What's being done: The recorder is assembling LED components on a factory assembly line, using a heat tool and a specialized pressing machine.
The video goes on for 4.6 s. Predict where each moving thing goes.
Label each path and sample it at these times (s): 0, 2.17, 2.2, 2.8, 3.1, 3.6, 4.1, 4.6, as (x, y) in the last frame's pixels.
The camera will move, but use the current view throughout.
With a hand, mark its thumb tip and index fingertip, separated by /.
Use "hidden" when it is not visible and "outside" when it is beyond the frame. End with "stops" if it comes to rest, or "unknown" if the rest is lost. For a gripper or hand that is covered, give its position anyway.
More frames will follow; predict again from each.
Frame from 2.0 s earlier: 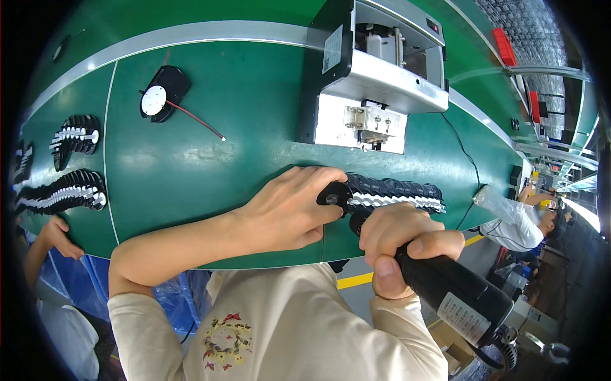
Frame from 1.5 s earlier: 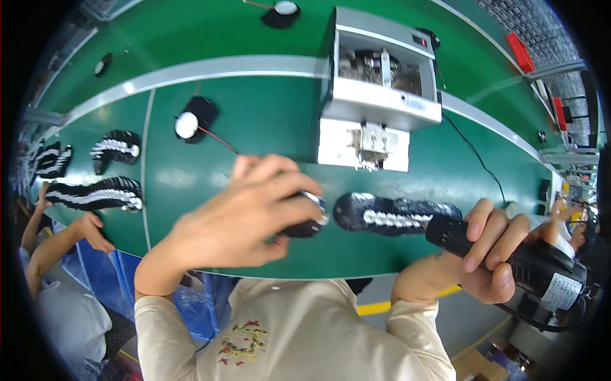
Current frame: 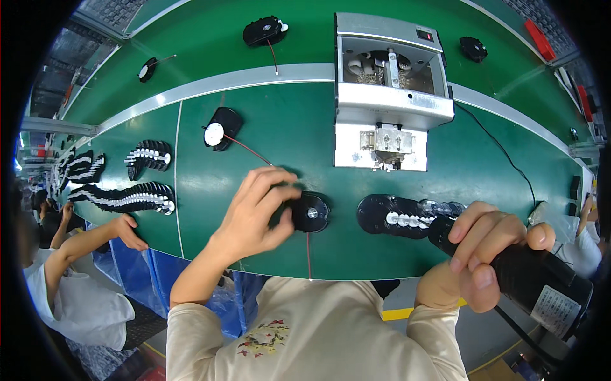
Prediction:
black electric screwdriver: (516, 271) (453, 233) (451, 234) (492, 192) (480, 138) (447, 258) (431, 288) (518, 259)
black module with red wire: (309, 211) (367, 216) (366, 216) (367, 216) (368, 216) (365, 217) (366, 218) (267, 155)
left hand: (289, 212)/(292, 205) (357, 242)/(371, 236) (358, 242)/(371, 236) (361, 240)/(372, 235) (361, 241)/(372, 235) (357, 241)/(369, 237) (355, 250)/(367, 241) (268, 169)/(280, 139)
right hand: (468, 272)/(543, 231) (401, 220)/(455, 186) (397, 222)/(450, 191) (465, 186)/(517, 102) (450, 135)/(469, 55) (415, 252)/(462, 215) (379, 266)/(417, 254) (497, 265)/(555, 208)

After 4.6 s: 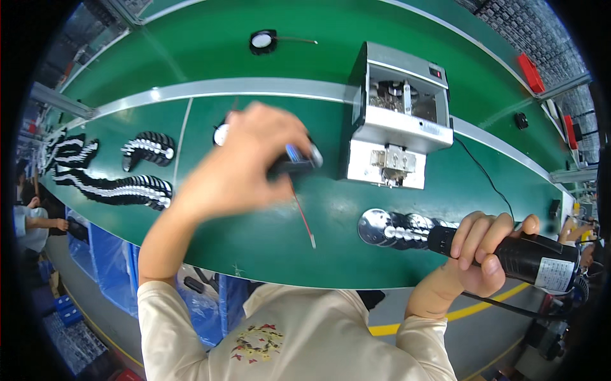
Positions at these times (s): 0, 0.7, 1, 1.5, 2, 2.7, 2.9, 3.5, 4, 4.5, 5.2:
black electric screwdriver: (506, 254) (508, 253) (510, 258) (506, 260) (505, 259) (496, 165) (483, 149) (458, 229) (444, 240) (495, 175) (447, 253)
black module with red wire: (294, 159) (248, 45) stops
black module with red wire: (263, 41) (291, 37) (260, 107) (369, 226) (379, 224) (358, 224) stops
left hand: (278, 175)/(295, 148) (294, 48)/(293, 36) (238, 124)/(283, 66) (352, 250)/(363, 241) (360, 247)/(375, 242) (355, 248)/(365, 245) stops
right hand: (489, 260)/(535, 213) (471, 253)/(509, 219) (470, 264)/(514, 232) (461, 268)/(513, 230) (463, 267)/(514, 231) (459, 154)/(483, 91) (444, 149)/(462, 90) (420, 227)/(458, 194) (386, 236)/(421, 211) (475, 159)/(513, 101) (418, 252)/(458, 218)

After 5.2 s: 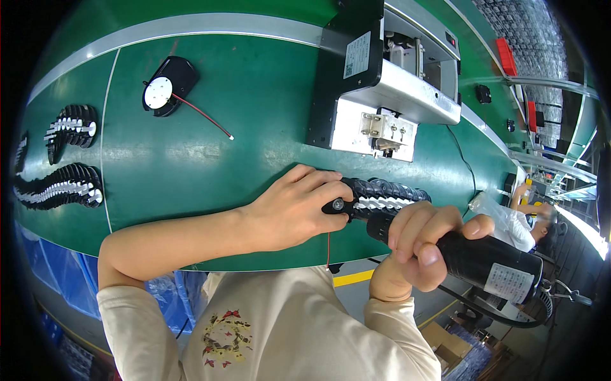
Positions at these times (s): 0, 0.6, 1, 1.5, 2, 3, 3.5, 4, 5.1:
black electric screwdriver: (460, 255) (438, 285) (486, 264) (496, 254) (500, 248) (506, 251) (525, 201) (520, 162) (455, 240)
black module with red wire: (335, 200) (334, 202) (334, 202) (509, 94) stops
black module with red wire: (170, 87) (170, 87) (170, 87) (170, 87) (143, 144) (345, 204) (340, 200) (333, 198) (332, 197)
left hand: (326, 224)/(339, 221) (322, 232)/(339, 223) (319, 226)/(339, 217) (205, 55)/(219, 13) (145, 161)/(161, 104) (327, 225)/(348, 219) (328, 221)/(340, 217) stops
right hand: (425, 250)/(475, 220) (374, 269)/(427, 259) (462, 269)/(517, 227) (477, 247)/(516, 208) (480, 245)/(517, 211) (478, 270)/(524, 215) (526, 199)/(556, 139) (489, 143)/(521, 93) (393, 231)/(440, 204)

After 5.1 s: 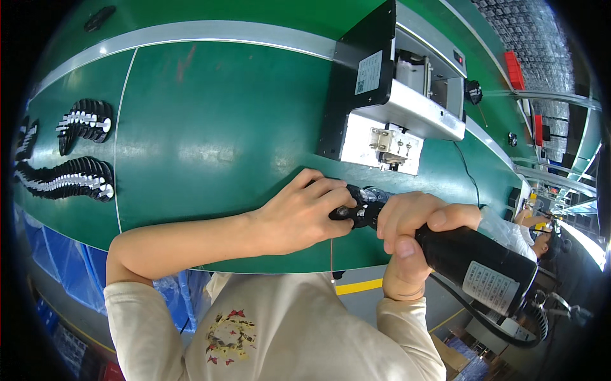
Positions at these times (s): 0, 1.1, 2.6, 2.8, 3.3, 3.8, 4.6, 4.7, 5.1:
black electric screwdriver: (453, 251) (455, 263) (497, 238) (497, 215) (498, 213) (507, 224) (503, 200) stops
black module with red wire: (339, 206) (339, 207) outside stops
row of black discs with white gears: (377, 198) (377, 198) (377, 198) (377, 198) (377, 198) (377, 198) (377, 198) (389, 209) (389, 209)
short row of black discs with white gears: (83, 121) (83, 121) (83, 121) (83, 121) (96, 123) (246, 164) (296, 189) (296, 189) (291, 187)
left hand: (332, 230)/(344, 226) (333, 227)/(344, 225) (198, 107)/(221, 56) (105, 131)/(121, 71) (105, 139)/(127, 92) (261, 199)/(303, 163) (309, 220)/(358, 179) (305, 221)/(352, 180) (307, 215)/(355, 179)
right hand: (395, 239)/(441, 216) (420, 259)/(465, 233) (490, 214)/(520, 198) (475, 196)/(507, 180) (476, 194)/(506, 181) (468, 205)/(508, 189) (410, 246)/(441, 200) (402, 247)/(432, 196) (397, 240)/(433, 186)

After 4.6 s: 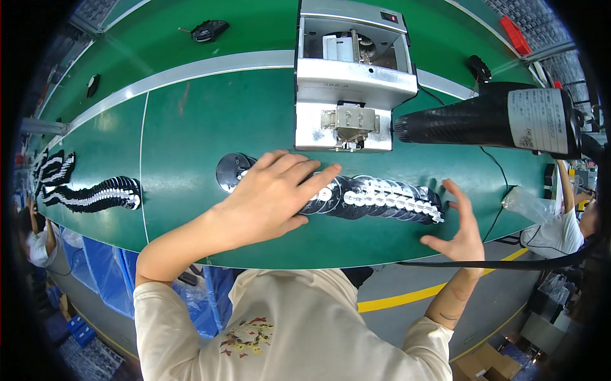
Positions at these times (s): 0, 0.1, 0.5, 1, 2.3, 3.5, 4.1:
row of black discs with white gears: (390, 199) (391, 200) (388, 199) (383, 199) (383, 198) (381, 197) (376, 198)
short row of black discs with white gears: (279, 185) (278, 185) (277, 185) (258, 190) (253, 189) (265, 205) (265, 205)
single black disc with gear: hidden hidden hidden hidden hidden (303, 175) (110, 118)
left hand: (301, 215)/(336, 168) (295, 216)/(329, 169) (298, 210)/(336, 169) (280, 225)/(329, 191) (331, 204)/(331, 185) (254, 177)/(273, 162) (99, 86)/(103, 73)
right hand: (427, 240)/(452, 182) (418, 242)/(439, 179) (410, 234)/(436, 166) (408, 232)/(438, 165) (407, 232)/(436, 165) (408, 231)/(435, 167) (412, 235)/(436, 175)

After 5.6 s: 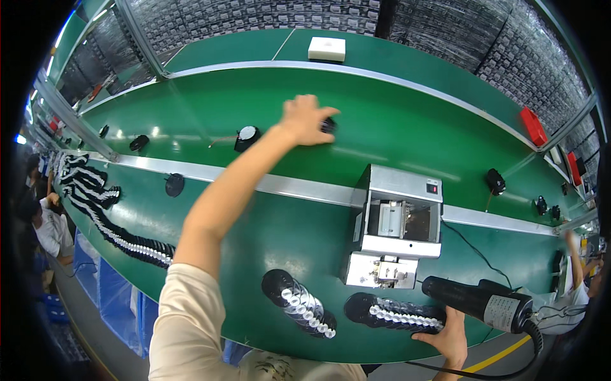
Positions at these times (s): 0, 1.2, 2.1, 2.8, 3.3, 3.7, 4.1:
row of black discs with white gears: (396, 313) (398, 326) (416, 330) (426, 328) stops
short row of black discs with white gears: (299, 303) (294, 298) (323, 298) (354, 310) (378, 320) stops
black module with red wire: (326, 126) (189, 212) stops
black module with red wire: (247, 138) (247, 138) (247, 138) (247, 138) (247, 138) (213, 201) (212, 215)
left hand: (324, 138)/(330, 114) (299, 339)/(320, 321) (348, 317)/(364, 300) (329, 317)/(358, 290) (230, 237)/(228, 198) (214, 229)/(219, 185) (212, 209)/(210, 162)
right hand: (413, 345)/(439, 299) (427, 332)/(438, 295) (427, 332)/(440, 296) (458, 323)/(464, 295) (496, 327)/(516, 301) outside/(391, 375) (432, 321)/(481, 309)

